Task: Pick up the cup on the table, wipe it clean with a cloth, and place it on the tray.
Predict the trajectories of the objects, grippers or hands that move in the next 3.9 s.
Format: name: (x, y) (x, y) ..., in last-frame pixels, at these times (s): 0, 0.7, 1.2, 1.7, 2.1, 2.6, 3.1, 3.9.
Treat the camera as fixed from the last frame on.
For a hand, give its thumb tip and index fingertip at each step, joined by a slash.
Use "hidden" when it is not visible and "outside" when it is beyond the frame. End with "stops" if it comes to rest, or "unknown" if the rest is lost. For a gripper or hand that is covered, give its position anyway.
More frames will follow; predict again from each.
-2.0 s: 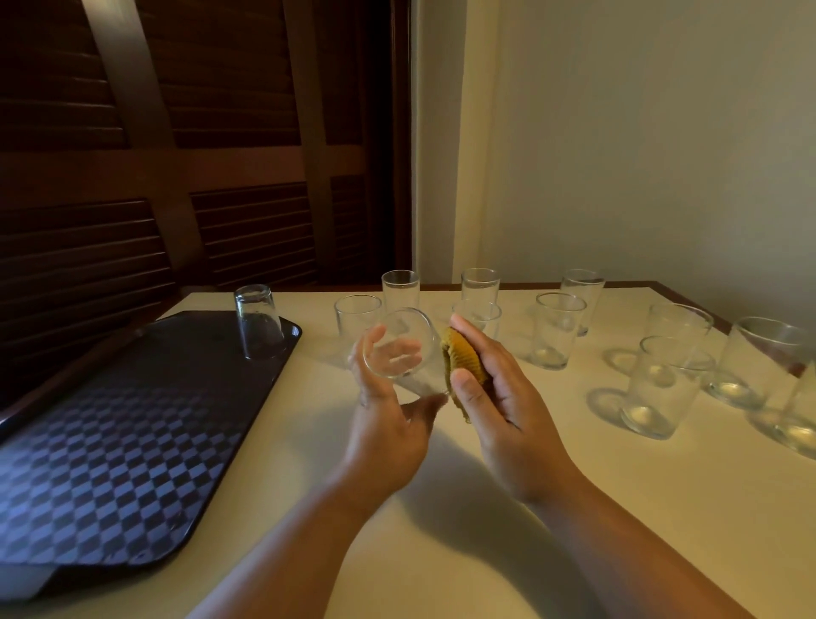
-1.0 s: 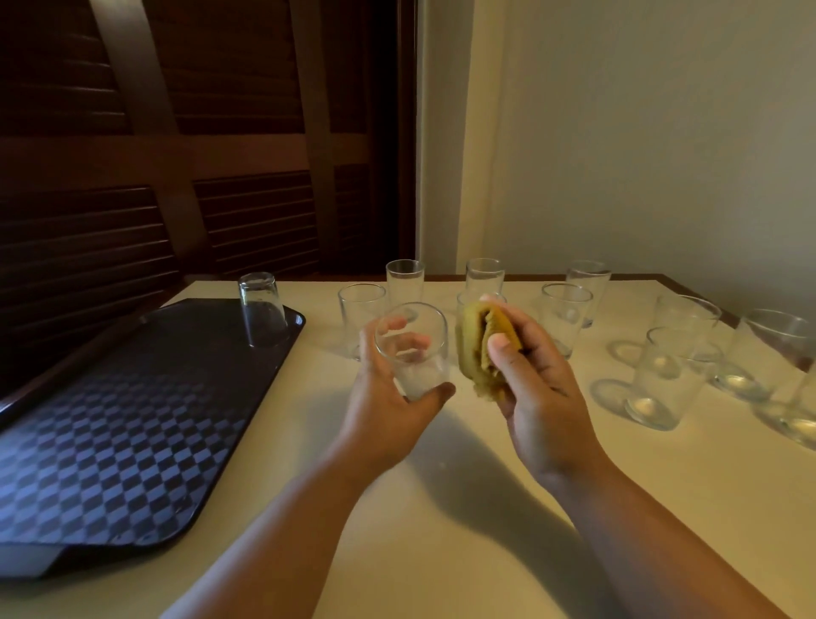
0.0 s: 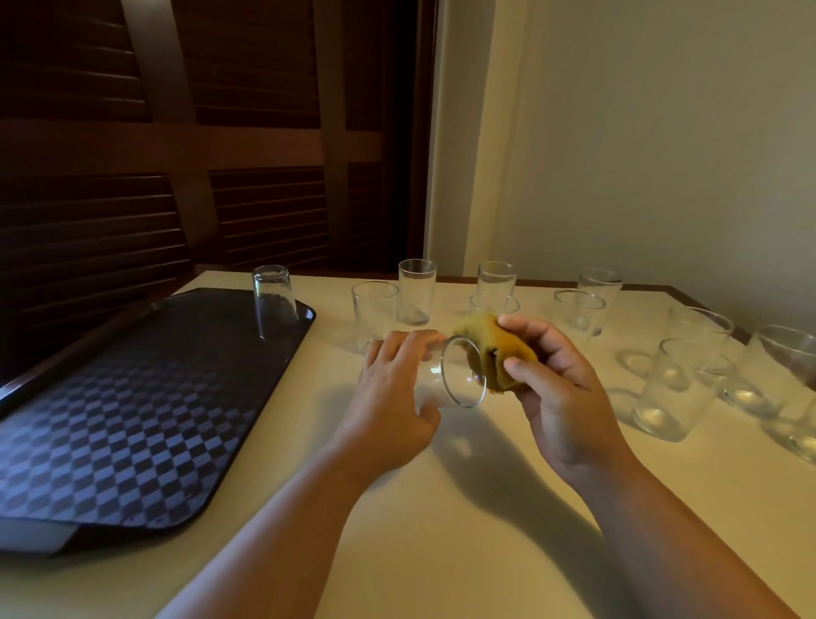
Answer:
yellow cloth: (495, 348) (496, 379) (478, 394) (488, 390) (483, 387) (490, 381) (485, 395) (488, 387)
clear drinking glass: (445, 371) (456, 388) (453, 373) (449, 375) (448, 377) (438, 382) (443, 411) (442, 404)
left hand: (436, 405)/(438, 333) (441, 411)/(460, 351) (441, 371)/(427, 337) (447, 381)/(431, 343) (442, 375)/(424, 339) (456, 405)/(434, 327) (451, 436)/(444, 363) (452, 431)/(444, 352)
right hand: (505, 359)/(498, 328) (476, 369)/(473, 374) (480, 365)/(460, 387) (474, 365)/(469, 385) (466, 366)/(458, 380) (470, 370)/(471, 380) (462, 398)/(475, 401) (467, 389)/(475, 391)

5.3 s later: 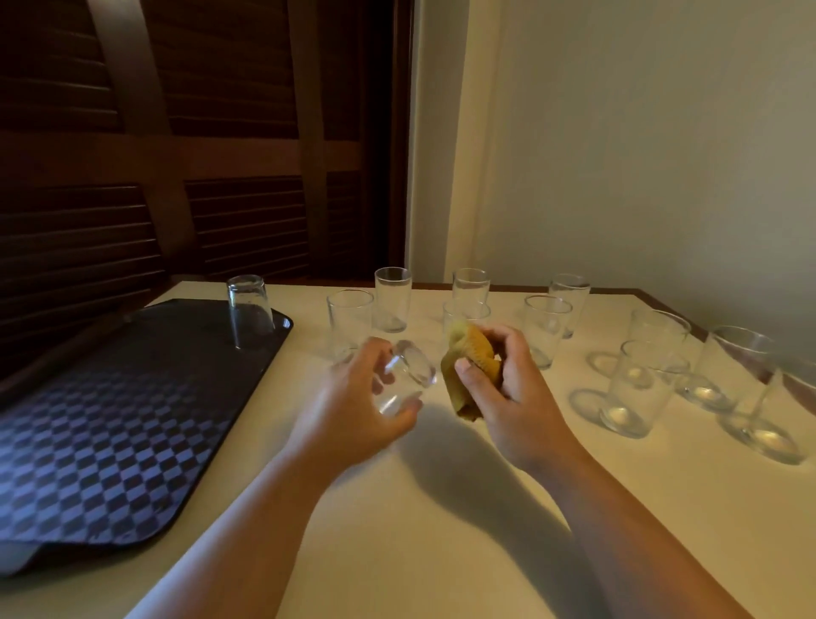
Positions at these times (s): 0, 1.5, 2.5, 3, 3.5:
yellow cloth: (468, 362) (296, 391) (302, 384) (433, 424) (412, 398)
clear drinking glass: (398, 378) (173, 311) (188, 310) stops
left hand: (424, 404)/(398, 357) (194, 311)/(151, 299) (189, 337)/(121, 309) (361, 402)/(337, 380) (382, 331)/(320, 296)
right hand: (456, 361)/(462, 330) (288, 404)/(289, 375) (294, 395)/(296, 371) (435, 438)/(440, 433) (427, 407)/(403, 393)

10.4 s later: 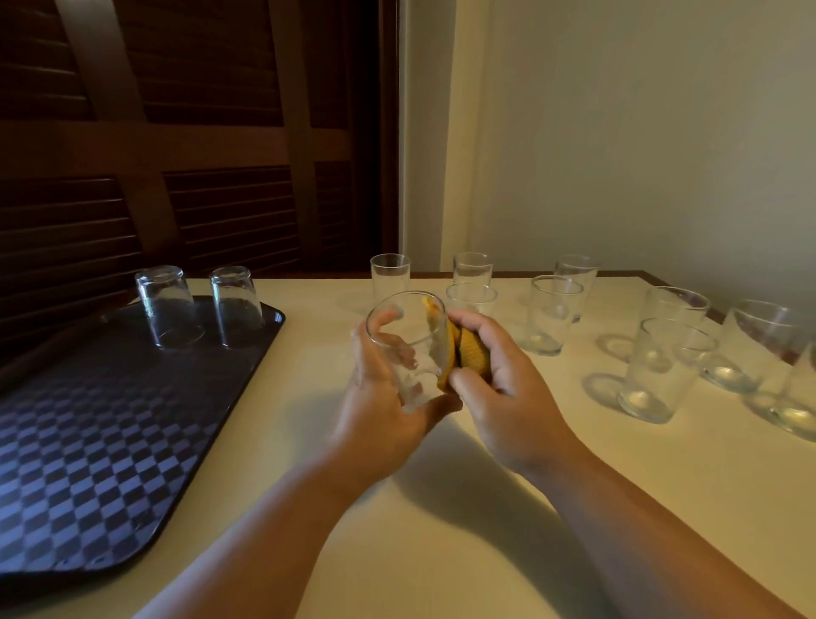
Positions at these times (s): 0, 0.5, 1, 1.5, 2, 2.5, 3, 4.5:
yellow cloth: (463, 350) (462, 331) (461, 353) (445, 347) (469, 364) (455, 371) (453, 372) (452, 381)
clear drinking glass: (412, 347) (412, 344) (413, 341) (403, 358) (436, 381) (409, 390) (408, 390) (399, 338)
right hand: (448, 370)/(437, 316) (449, 363)/(447, 297) (443, 369)/(433, 317) (451, 355)/(436, 296) (445, 361)/(448, 367) (431, 371)/(447, 389) (430, 363)/(446, 386) (436, 349)/(431, 373)

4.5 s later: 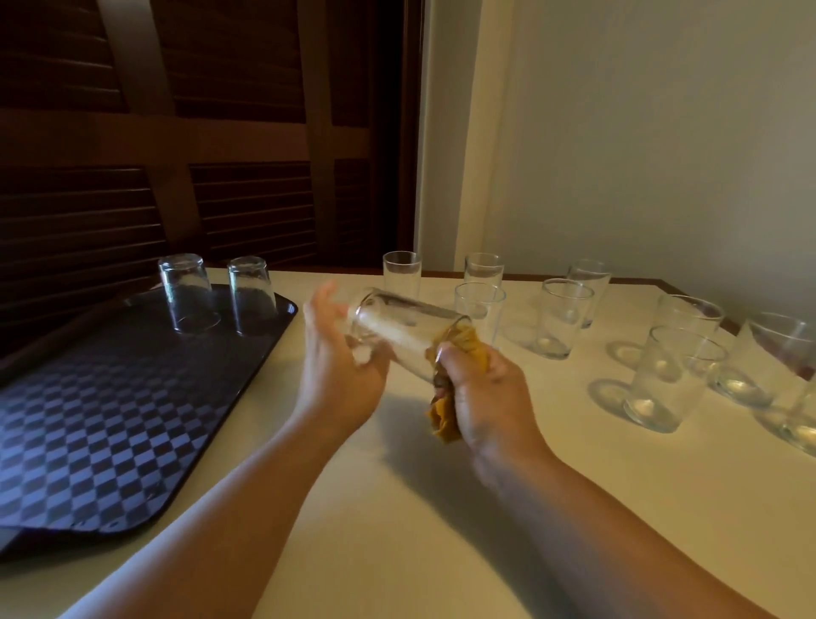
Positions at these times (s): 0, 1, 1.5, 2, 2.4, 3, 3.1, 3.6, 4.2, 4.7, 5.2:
yellow cloth: (455, 376) (431, 351) (328, 380) (297, 339) (297, 336) (456, 462) (485, 468) (507, 380) (494, 371) (481, 353) (464, 334)
clear drinking glass: (405, 332) (398, 358) (174, 281) (116, 280) (126, 288) stops
clear drinking glass: (478, 313) (478, 313) (478, 313) (478, 313) (478, 313) (478, 313) (478, 313) (478, 313) (406, 350) (387, 331) (420, 329)
left hand: (388, 339)/(355, 294) (435, 381)/(408, 331) (185, 267)/(163, 275) (141, 284)/(101, 273) (142, 295)/(59, 268) (381, 430)/(358, 380) (414, 422)/(385, 379) (479, 337)/(427, 299) (433, 356)/(406, 333) (410, 353)/(370, 310) (478, 372)/(428, 322)
right hand: (441, 344)/(435, 367) (425, 349)/(427, 354) (317, 387)/(314, 371) (282, 340)/(283, 327) (286, 340)/(277, 331) (444, 455)/(470, 469) (472, 458)/(503, 474) (491, 390)/(519, 358) (488, 387)/(497, 354) (481, 358)/(493, 331) (458, 340)/(453, 285)

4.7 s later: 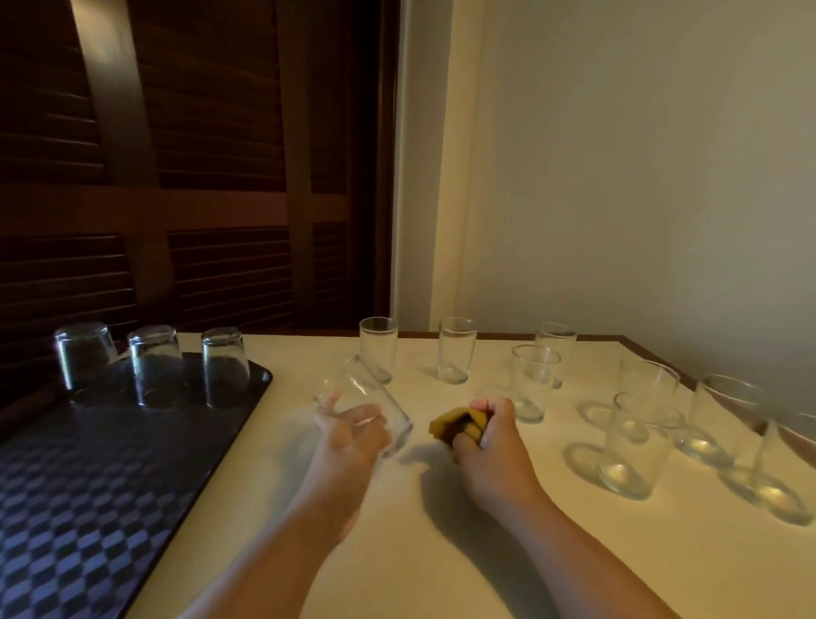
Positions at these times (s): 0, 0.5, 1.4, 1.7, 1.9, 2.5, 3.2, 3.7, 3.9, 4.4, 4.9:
yellow cloth: (458, 425) (440, 411) (450, 406) (453, 405) (445, 404) (459, 407) (457, 410) (456, 402) (466, 407) (457, 403) (459, 411)
clear drinking glass: (363, 406) (396, 408) (403, 408) (403, 404) (397, 404) (413, 413) (407, 408) (411, 408) (416, 396) (416, 416) (403, 399)
left hand: (387, 429)/(347, 383) (455, 452)/(404, 396) (437, 466)/(399, 389) (438, 454)/(389, 370) (439, 449)/(393, 384) (454, 461)/(405, 385) (449, 453)/(392, 378) (436, 454)/(398, 380) (441, 446)/(391, 367) (434, 462)/(402, 380) (438, 446)/(409, 391)
right hand: (458, 430)/(468, 403) (434, 419)/(428, 360) (446, 403)/(441, 360) (451, 403)/(448, 358) (444, 400)/(442, 358) (456, 402)/(454, 357) (453, 400)/(451, 356) (449, 401)/(453, 352) (459, 398)/(463, 355) (452, 402)/(455, 354) (454, 405)/(451, 358)

